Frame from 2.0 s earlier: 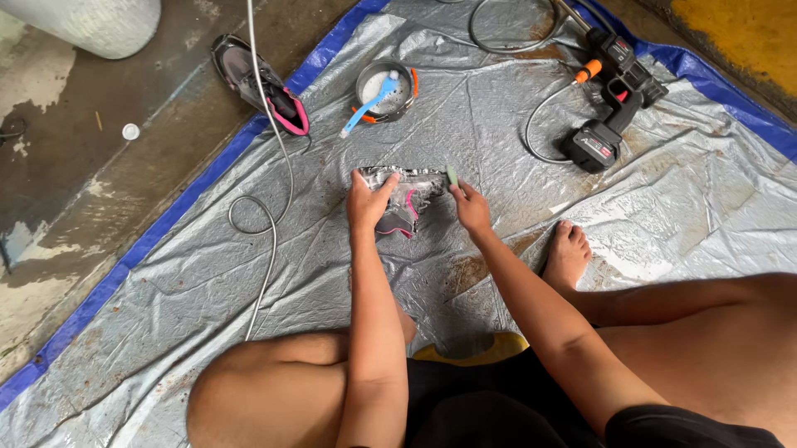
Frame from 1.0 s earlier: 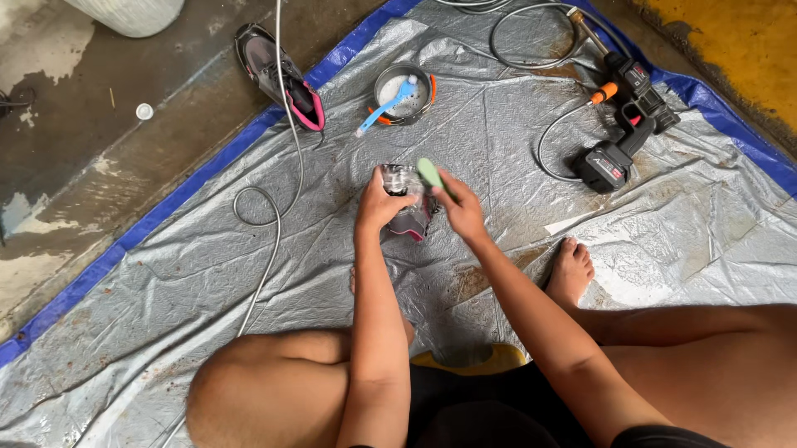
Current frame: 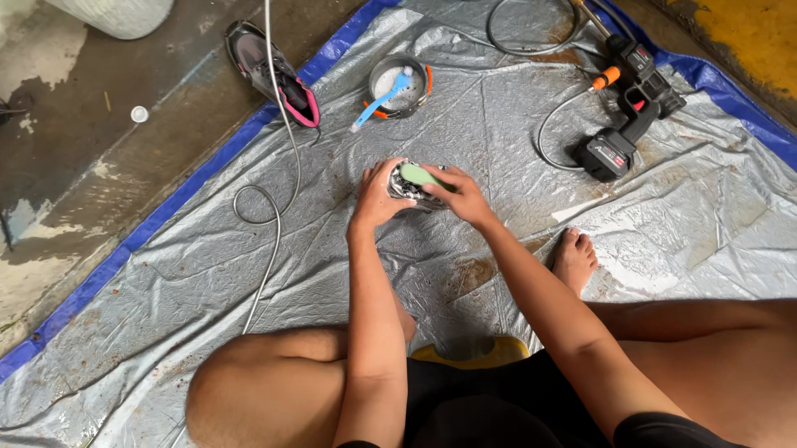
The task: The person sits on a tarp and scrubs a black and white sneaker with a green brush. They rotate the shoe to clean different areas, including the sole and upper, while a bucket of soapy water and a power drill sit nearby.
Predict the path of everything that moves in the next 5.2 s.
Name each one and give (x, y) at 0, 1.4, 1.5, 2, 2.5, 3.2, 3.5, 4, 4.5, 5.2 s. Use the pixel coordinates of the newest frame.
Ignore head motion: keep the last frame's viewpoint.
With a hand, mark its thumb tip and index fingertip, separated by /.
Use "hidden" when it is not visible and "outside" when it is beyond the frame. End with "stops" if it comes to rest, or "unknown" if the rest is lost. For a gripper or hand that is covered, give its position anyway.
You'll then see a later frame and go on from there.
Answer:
soapy black and white sneaker: (413, 188) (428, 191) (430, 191) (430, 195) (423, 182) (423, 181) (421, 179) (423, 184) (429, 192) (430, 190)
green scrub brush: (422, 177) (437, 164) (438, 165) (426, 186) (430, 186) (442, 193) (435, 185) (430, 196) (441, 164) (442, 147)
left hand: (415, 208)/(405, 160) (425, 211)/(423, 169) (426, 212)/(424, 168) (424, 211)/(425, 163) (423, 207)/(418, 158) (424, 207)/(418, 158) (425, 205)/(416, 156) (425, 202)/(425, 162) (427, 216)/(429, 167) (424, 216)/(429, 167)
right hand: (426, 190)/(425, 167) (442, 171)/(449, 165) (440, 169)/(446, 161) (432, 186)/(428, 172) (434, 186)/(433, 179) (444, 192)/(451, 196) (434, 184)/(437, 185) (432, 192)/(439, 186) (444, 165)/(447, 146) (445, 148)/(460, 144)

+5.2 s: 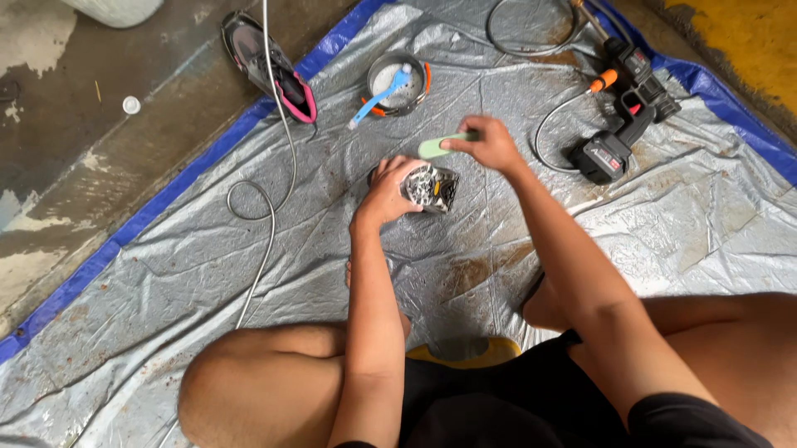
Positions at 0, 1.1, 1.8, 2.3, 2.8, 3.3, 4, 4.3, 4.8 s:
soapy black and white sneaker: (428, 188) (427, 186) (429, 185) (429, 184) (413, 180) stops
green scrub brush: (441, 146) (442, 130) (465, 120) (468, 128) (413, 166) (416, 166) (412, 141) (413, 169) (420, 165)
left hand: (421, 214)/(427, 165) (426, 208)/(425, 161) (425, 208)/(426, 160) (426, 208)/(427, 159) (416, 197)/(405, 157) (415, 193)/(403, 152) (418, 197)/(409, 159) (416, 196)/(405, 152) (419, 194)/(412, 149)
right hand: (444, 147)/(459, 142) (427, 165)/(436, 142) (440, 153)/(452, 135) (456, 141)/(462, 142) (415, 181)/(413, 161) (426, 182)/(424, 170) (417, 150)/(418, 142) (420, 186)/(416, 176) (422, 184)/(421, 172)

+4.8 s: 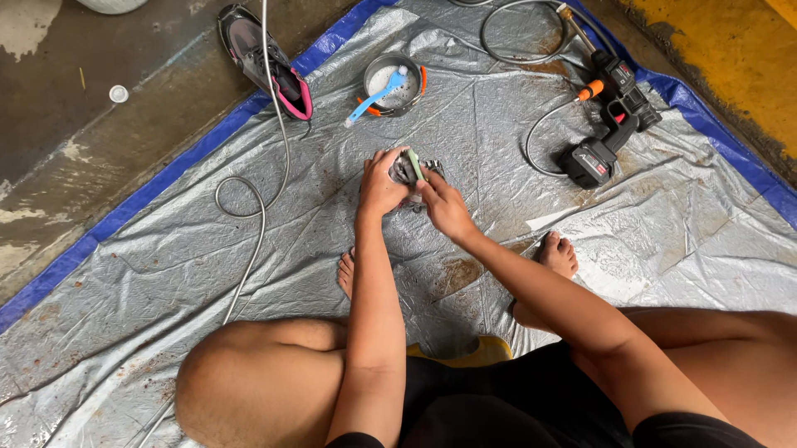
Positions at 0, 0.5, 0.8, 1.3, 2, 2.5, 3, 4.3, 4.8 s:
soapy black and white sneaker: (407, 175) (408, 175) (406, 177) (408, 184) (411, 177) (408, 176) (413, 176) (420, 190) (416, 187)
green scrub brush: (416, 165) (415, 168) (413, 146) (416, 176) (434, 189) (424, 185) (412, 183) (431, 169) (421, 160)
left hand: (414, 194)/(407, 150) (414, 193)/(407, 151) (415, 196)/(409, 161) (421, 198)/(413, 151) (416, 203)/(410, 151) (416, 203)/(410, 153) (415, 206)/(412, 154) (416, 208)/(417, 164) (416, 209)/(409, 170)
right hand: (418, 183)/(417, 173) (423, 186)/(420, 176) (418, 156)/(415, 148) (422, 192)/(417, 165) (440, 204)/(437, 179) (432, 202)/(428, 177) (421, 199)/(417, 173) (436, 181)/(434, 159) (421, 173)/(425, 153)

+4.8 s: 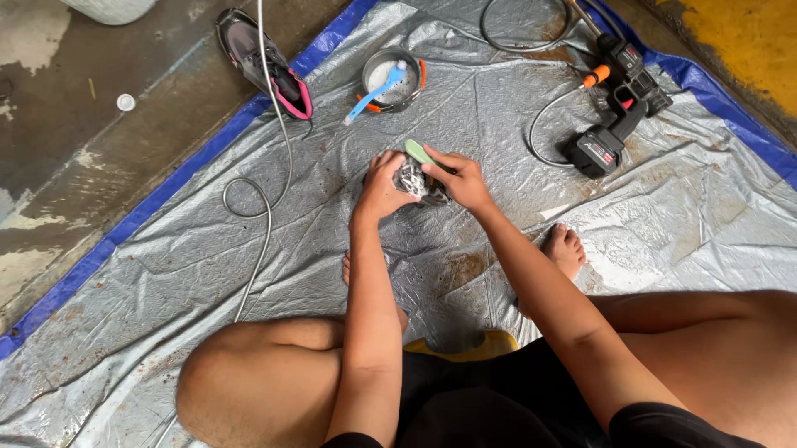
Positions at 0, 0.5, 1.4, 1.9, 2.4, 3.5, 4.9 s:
green scrub brush: (421, 154) (414, 171) (422, 154) (436, 156) (456, 145) (441, 153) (424, 166)
left hand: (418, 204)/(410, 165) (408, 202)/(403, 158) (417, 200)/(405, 126) (419, 205)/(398, 129) (422, 198)/(398, 130) (422, 195)/(405, 133) (419, 184)/(385, 156)
right hand: (422, 167)/(425, 147) (416, 187)/(419, 169) (435, 165)/(431, 151) (446, 160)/(442, 153) (433, 175)/(446, 163) (426, 176)/(441, 171) (430, 183)/(432, 161)

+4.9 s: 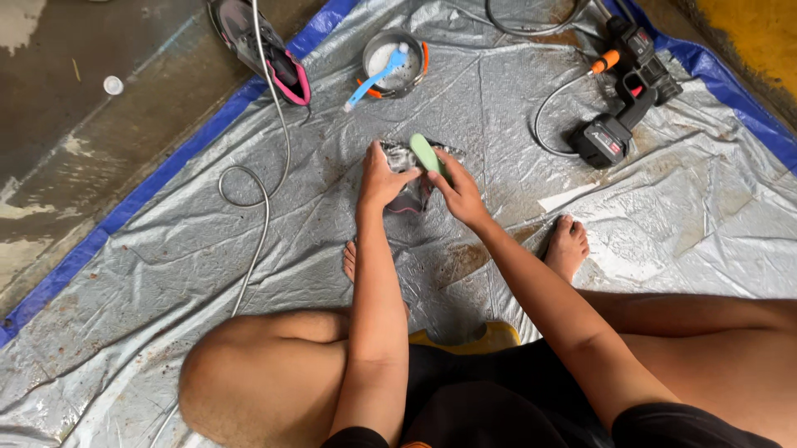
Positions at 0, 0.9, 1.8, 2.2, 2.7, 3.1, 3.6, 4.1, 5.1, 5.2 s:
soapy black and white sneaker: (408, 174) (410, 178) (414, 178) (409, 177) (423, 163) (427, 163) (427, 164) (424, 164) stops
green scrub brush: (425, 154) (429, 164) (407, 161) (421, 158) (420, 166) (407, 172) (421, 173) (421, 151) (412, 162) (413, 179)
left hand: (419, 174)/(383, 144) (414, 190)/(376, 155) (403, 173)/(374, 165) (419, 175)/(383, 158) (415, 187)/(394, 151) (414, 192)/(396, 150) (414, 195)/(400, 150) (418, 192)/(408, 148) (405, 196)/(391, 156) (403, 198)/(387, 156)
right hand: (430, 173)/(432, 150) (439, 177)/(438, 150) (416, 179)/(416, 156) (427, 176)/(427, 158) (433, 180)/(429, 165) (420, 190)/(416, 168) (432, 188)/(427, 167) (426, 169)/(426, 148) (412, 176)/(413, 158) (416, 194)/(415, 174)

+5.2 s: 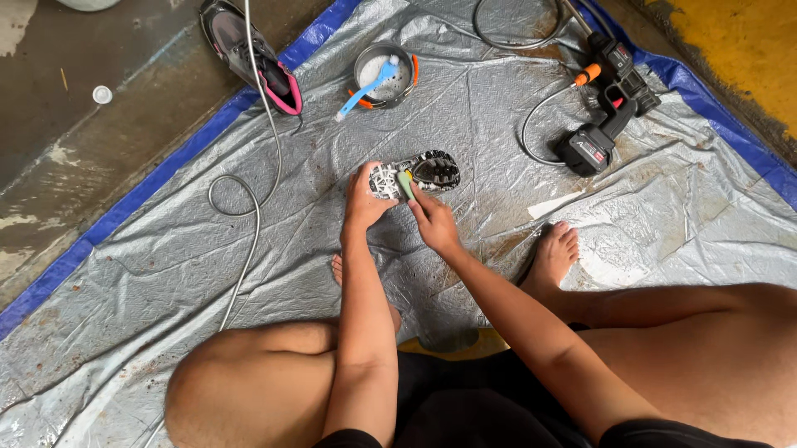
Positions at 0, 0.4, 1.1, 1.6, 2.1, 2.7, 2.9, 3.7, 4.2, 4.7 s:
green scrub brush: (406, 187) (401, 168) (404, 178) (398, 170) (407, 170) (424, 178) (426, 179) (430, 156) (405, 179) (433, 172)
left hand: (397, 205)/(380, 164) (401, 206)/(381, 168) (401, 206)/(381, 169) (404, 205)/(385, 174) (401, 207)/(380, 176) (345, 182)/(345, 183) (348, 182)/(353, 179) (400, 200)/(397, 156) (402, 200)/(385, 146) (399, 201)/(378, 150)
right hand: (409, 201)/(408, 182) (400, 181)/(400, 165) (404, 193)/(404, 174) (402, 184)/(402, 164) (411, 181)/(408, 164) (413, 194)/(423, 184) (417, 194)/(427, 182) (431, 165)/(432, 158) (405, 195)/(408, 180) (426, 185)/(434, 173)

